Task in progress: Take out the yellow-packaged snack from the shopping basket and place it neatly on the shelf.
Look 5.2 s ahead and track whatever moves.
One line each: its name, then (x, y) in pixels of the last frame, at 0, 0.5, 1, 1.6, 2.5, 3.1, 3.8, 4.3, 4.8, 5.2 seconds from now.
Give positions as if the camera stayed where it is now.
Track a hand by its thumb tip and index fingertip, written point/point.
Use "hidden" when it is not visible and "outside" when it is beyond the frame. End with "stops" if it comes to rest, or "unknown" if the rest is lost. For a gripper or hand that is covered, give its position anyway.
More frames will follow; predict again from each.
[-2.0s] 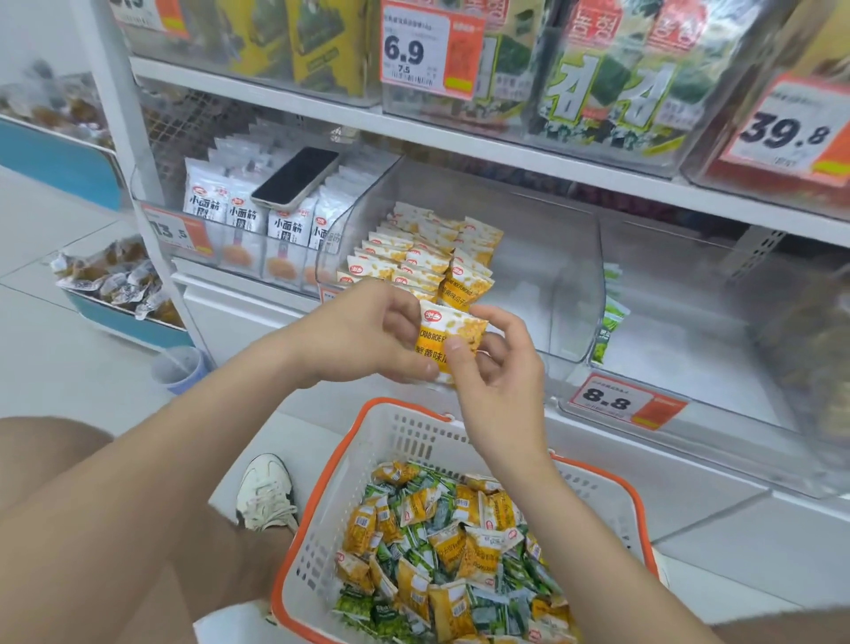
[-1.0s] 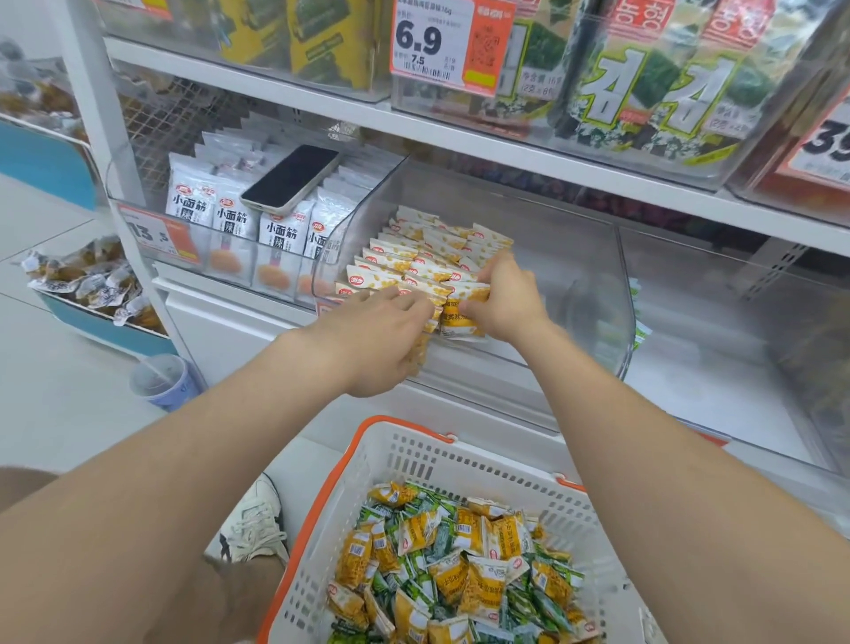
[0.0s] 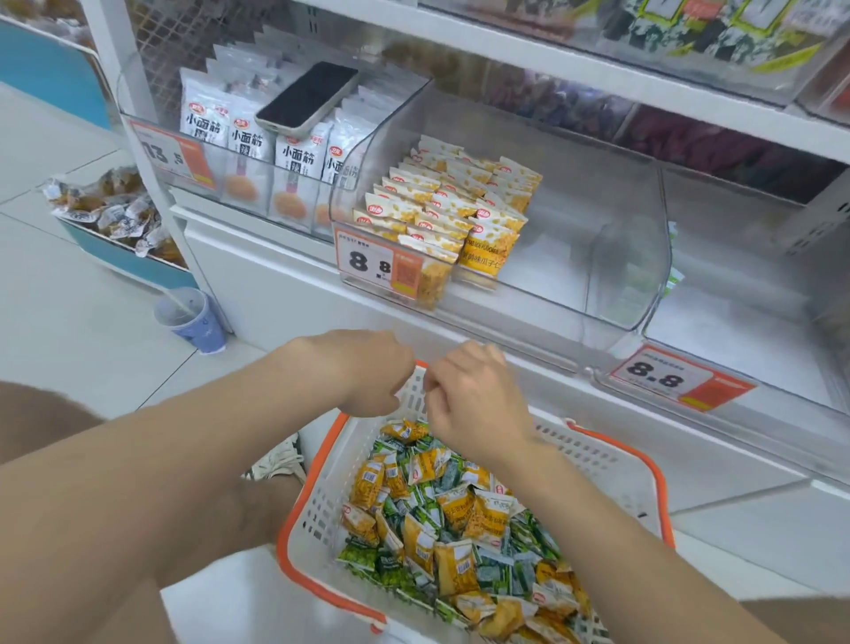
yellow snack packet: (405, 430) (396, 428) (388, 426) (445, 287) (480, 223) (489, 263) (481, 260) stops
left hand: (396, 395)/(375, 392) (363, 404)/(357, 409) (365, 387)/(364, 394) (447, 316)/(468, 274) (480, 252)/(477, 218) (426, 237)/(426, 219) (443, 234)/(432, 225) (405, 416)/(390, 416) (322, 498)/(346, 495) (320, 490)/(327, 491)
right hand: (442, 387)/(435, 396) (411, 453)/(393, 435) (404, 421)/(395, 407) (484, 274)/(460, 262) (492, 211)/(500, 234) (477, 267)/(509, 258) (475, 254)/(521, 224) (467, 388)/(469, 393) (445, 457)/(443, 464) (448, 458)/(447, 467)

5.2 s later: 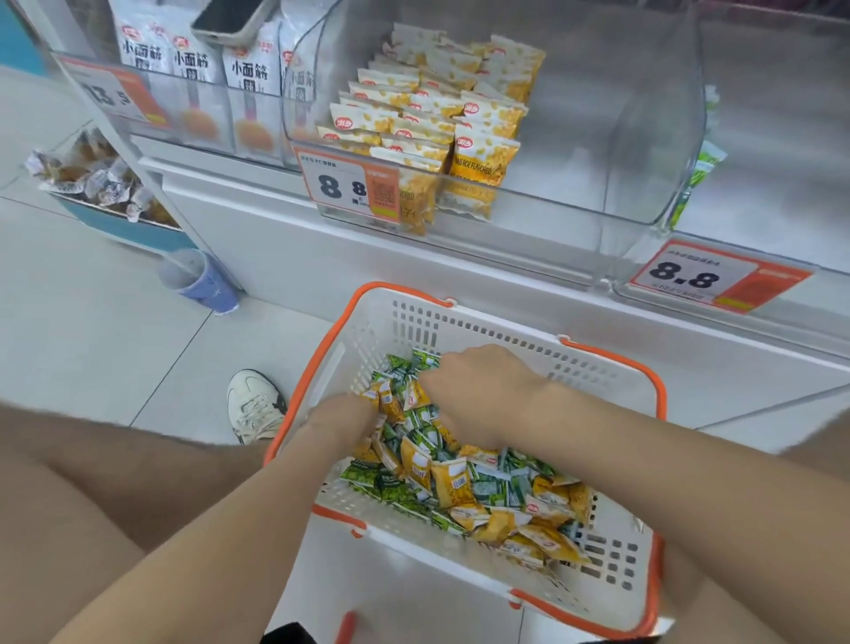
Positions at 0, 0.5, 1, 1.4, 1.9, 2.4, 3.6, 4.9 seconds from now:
yellow snack packet: hidden (436, 370) (457, 232) (489, 151) (475, 185) (475, 185) (475, 185) hidden
yellow snack packet: hidden hidden hidden hidden hidden hidden (444, 348) (473, 142)
left hand: (342, 430)/(349, 431) (435, 327)/(431, 336) (444, 157)/(440, 177) (410, 123)/(403, 130) (427, 126)/(423, 118) (383, 355)/(378, 358) (438, 313)/(456, 316) (484, 161)/(487, 97)
right hand: (456, 389)/(455, 399) (437, 361)/(468, 344) (450, 217)/(502, 227) (493, 152)/(516, 139) (512, 110)/(521, 116) (457, 361)/(470, 367) (445, 368)/(470, 322) (490, 99)/(502, 89)

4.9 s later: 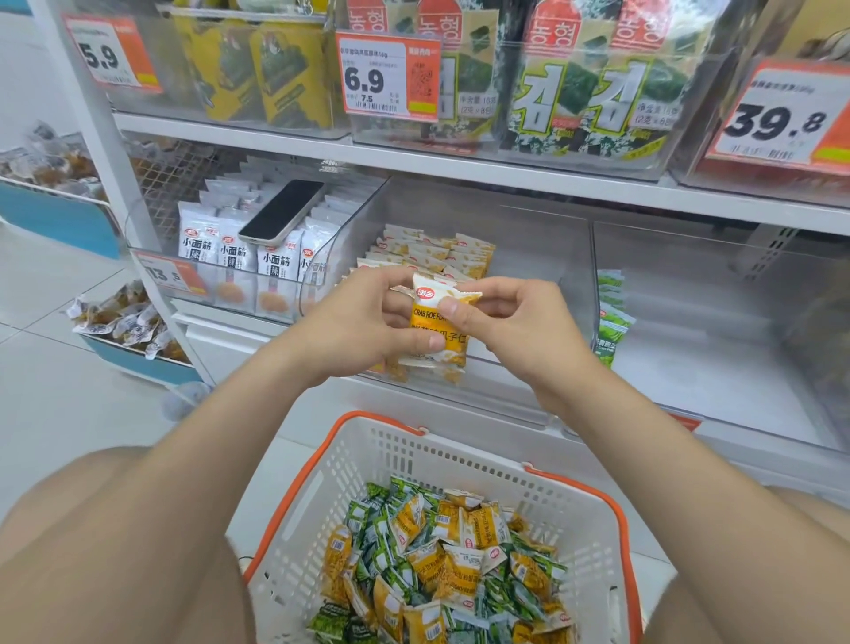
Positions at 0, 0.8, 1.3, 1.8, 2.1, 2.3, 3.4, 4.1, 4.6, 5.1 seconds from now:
yellow snack packet: (438, 323) (444, 357) (446, 359) (446, 359) (446, 359) (446, 359) hidden hidden hidden hidden
yellow snack packet: hidden hidden hidden hidden hidden (360, 588) (459, 327) (444, 352) (430, 352) (432, 358)
left hand: (443, 344)/(444, 301) (371, 319)/(395, 312) (400, 454)/(388, 454) (352, 589)/(353, 573) (352, 581)/(357, 579) (362, 560)/(367, 560) (439, 354)/(447, 328) (402, 297)/(428, 283) (391, 309)/(421, 283) (444, 335)/(435, 338)
right hand: (445, 306)/(455, 295) (443, 350)/(464, 337) (444, 441)/(451, 453) (442, 527)/(441, 540) (436, 527)/(432, 536) (439, 513)/(437, 522) (461, 328)/(464, 326) (445, 345)/(467, 331) (413, 354)/(440, 316) (450, 337)/(450, 325)

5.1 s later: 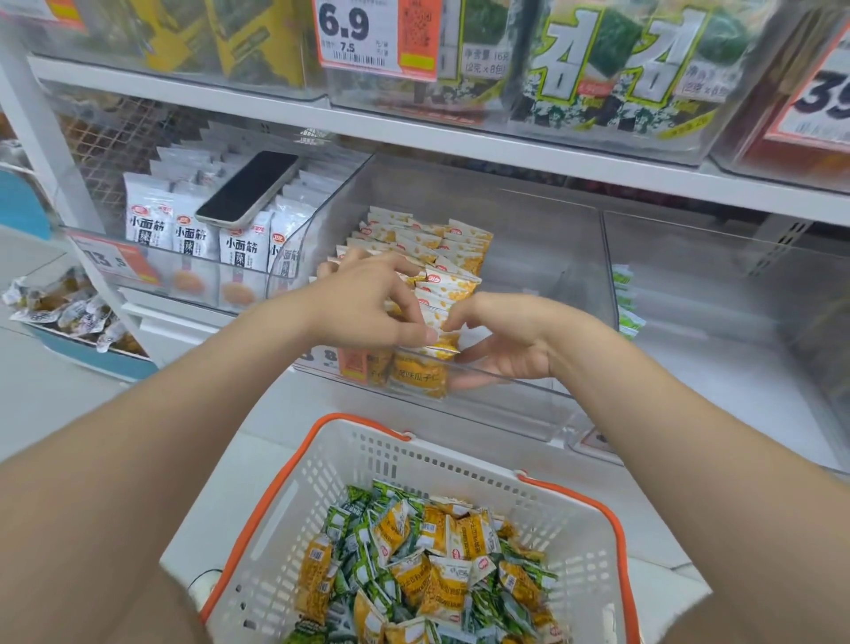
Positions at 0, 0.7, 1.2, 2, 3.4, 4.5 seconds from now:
left hand: (438, 341)/(426, 343) (405, 316)/(392, 327) (389, 321)/(402, 274) (407, 297)/(398, 263) (397, 294)/(405, 277) (403, 370)/(408, 308)
right hand: (443, 342)/(442, 325) (421, 358)/(435, 337) (402, 358)/(424, 327) (448, 274)/(458, 266) (439, 327)/(472, 330) (422, 337)/(429, 314)

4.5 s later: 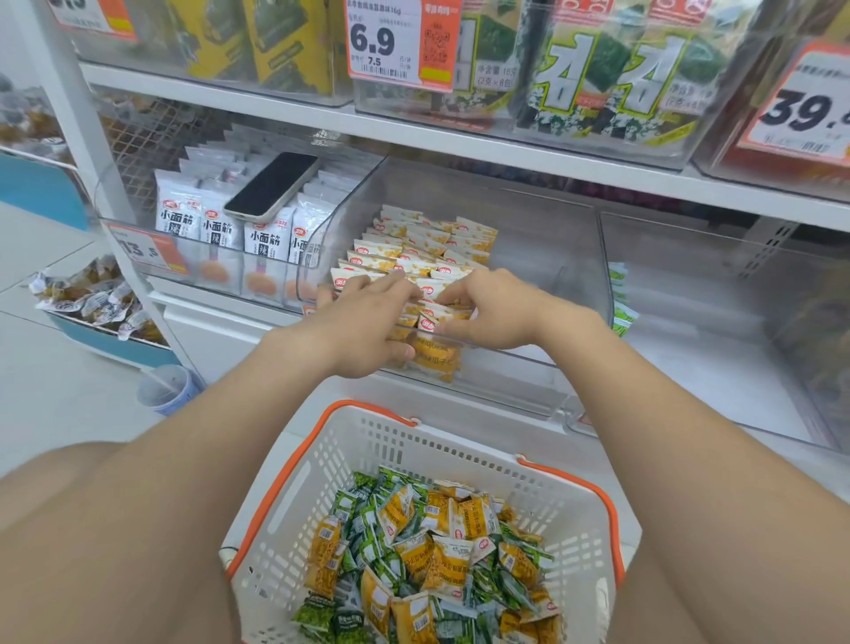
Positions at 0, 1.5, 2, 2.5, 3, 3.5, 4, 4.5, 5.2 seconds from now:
yellow snack packet: hidden (356, 544) (418, 435) (468, 317) (509, 274) (510, 254) (500, 253) (507, 252) (507, 252)
yellow snack packet: hidden (325, 566) (325, 566) (325, 566) (325, 566) (325, 566) (325, 566) (325, 566) (356, 553)
left hand: (415, 352)/(420, 296) (345, 519)/(346, 520) (431, 428)/(438, 454) (464, 355)/(469, 326) (452, 306)/(441, 279) (448, 313)/(445, 279) (442, 297)/(425, 281) (380, 440)/(369, 451) (336, 571)/(334, 548)
right hand: (433, 322)/(439, 303) (433, 508)/(429, 517) (438, 459)/(434, 440) (476, 316)/(480, 323) (524, 275)/(535, 261) (531, 257)/(560, 230) (503, 274)/(498, 273) (460, 489)/(467, 497) (438, 506)/(429, 513)

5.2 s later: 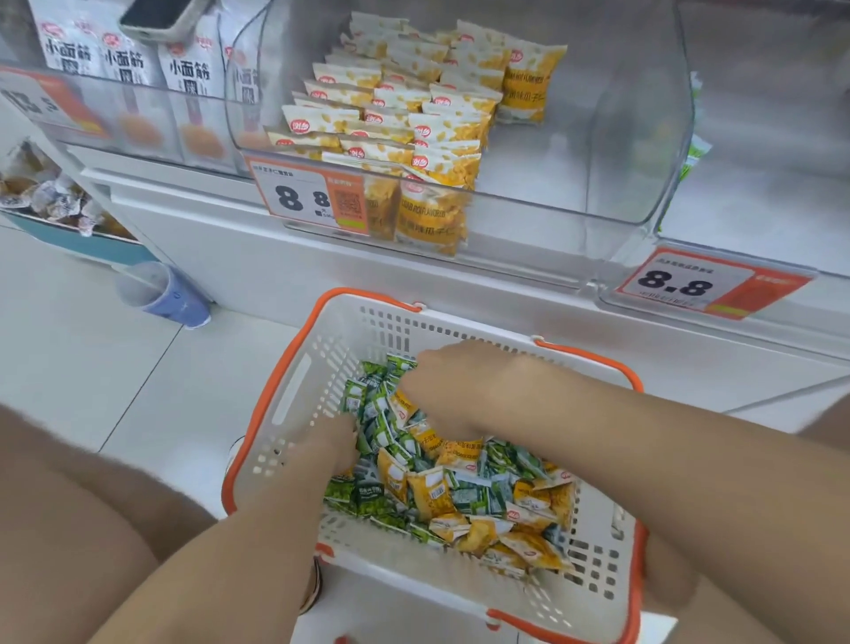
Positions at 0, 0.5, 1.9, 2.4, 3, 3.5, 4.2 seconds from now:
yellow snack packet: (366, 437) (389, 429) (523, 92) (518, 87) (526, 90) stops
left hand: (352, 452)/(348, 431) (379, 401)/(371, 402) (432, 115)/(426, 101) (431, 147)/(421, 98) (415, 133)/(397, 107) (420, 111)/(397, 128) (388, 427)/(399, 427)
right hand: (445, 393)/(435, 401) (444, 377)/(428, 382) (552, 107)/(559, 94) (538, 109)/(609, 18) (481, 148)/(472, 171) (482, 110)/(471, 125) (490, 393)/(484, 400)

